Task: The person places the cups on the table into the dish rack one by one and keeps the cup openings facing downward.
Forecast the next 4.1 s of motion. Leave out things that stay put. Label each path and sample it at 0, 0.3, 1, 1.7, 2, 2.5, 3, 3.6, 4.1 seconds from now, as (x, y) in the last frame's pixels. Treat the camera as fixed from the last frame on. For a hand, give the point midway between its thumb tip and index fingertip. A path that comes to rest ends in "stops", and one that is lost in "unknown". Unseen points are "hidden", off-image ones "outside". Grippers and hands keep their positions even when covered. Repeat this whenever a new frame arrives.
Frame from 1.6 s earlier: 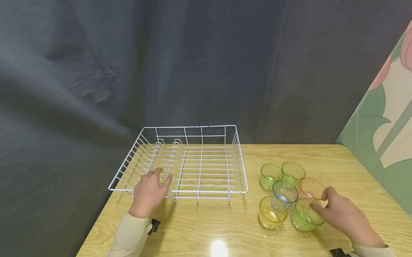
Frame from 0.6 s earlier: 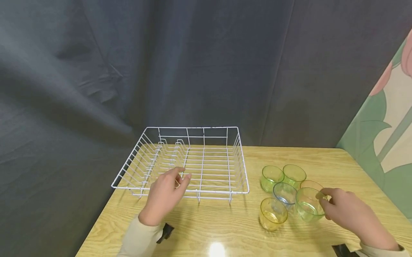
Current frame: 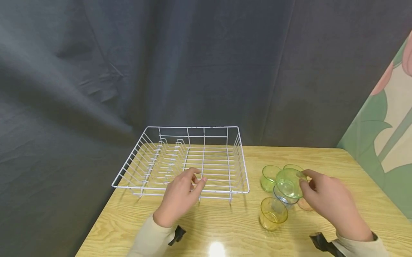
green cup: (290, 184) (260, 179) (233, 184) (229, 180) (226, 181) (226, 183) (221, 183) (210, 161) (198, 149)
left hand: (209, 176) (222, 180) (225, 184) (226, 181) (224, 179) (226, 180) (226, 179) (215, 156) (202, 144)
right hand: (304, 177) (274, 172) (244, 175) (241, 176) (237, 179) (236, 181) (230, 182) (236, 185) (239, 195)

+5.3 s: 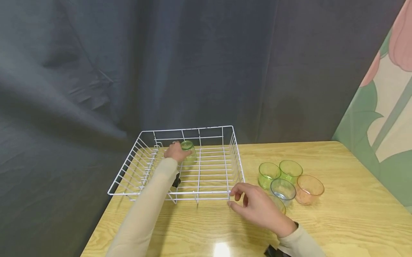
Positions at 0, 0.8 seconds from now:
right hand: (235, 201) (267, 188)

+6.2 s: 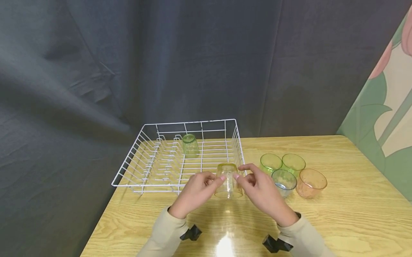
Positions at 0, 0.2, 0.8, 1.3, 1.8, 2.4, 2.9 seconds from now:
yellow cup: (229, 181) (229, 181) (227, 181) (226, 183) (225, 181) (218, 174) (192, 150)
left hand: (228, 180) (228, 180) (226, 178) (226, 178) (227, 177) (219, 169) (195, 146)
right hand: (239, 172) (239, 172) (236, 178) (235, 179) (232, 183) (233, 179) (238, 178)

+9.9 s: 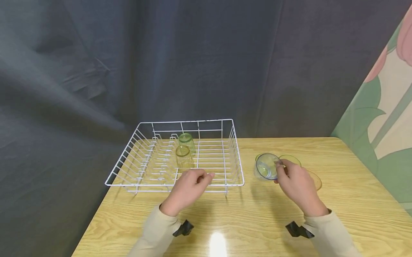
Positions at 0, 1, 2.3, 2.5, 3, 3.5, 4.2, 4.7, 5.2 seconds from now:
blue cup: (267, 167) (237, 179) (234, 181) (233, 181) (230, 180) (231, 181) (231, 183) stops
left hand: (215, 181) (229, 182) (228, 183) (226, 182) (224, 184) (226, 187) (228, 184) (230, 181) (231, 178)
right hand: (281, 163) (250, 172) (248, 174) (246, 175) (244, 178) (242, 175) (241, 180) (239, 181) (238, 183)

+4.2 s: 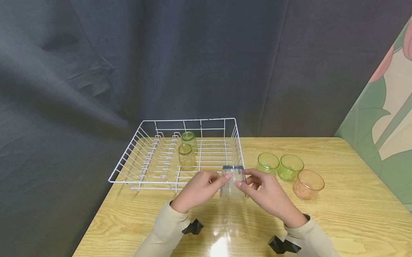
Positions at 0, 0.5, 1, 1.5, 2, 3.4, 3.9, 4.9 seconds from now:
blue cup: (233, 182) (232, 185) (232, 184) (229, 184) (207, 167) (185, 170) stops
left hand: (230, 183) (233, 180) (233, 177) (234, 178) (210, 164) (186, 171) (187, 171) (186, 162)
right hand: (243, 178) (242, 180) (240, 182) (237, 182) (244, 175) (250, 175) (257, 172) (314, 171)

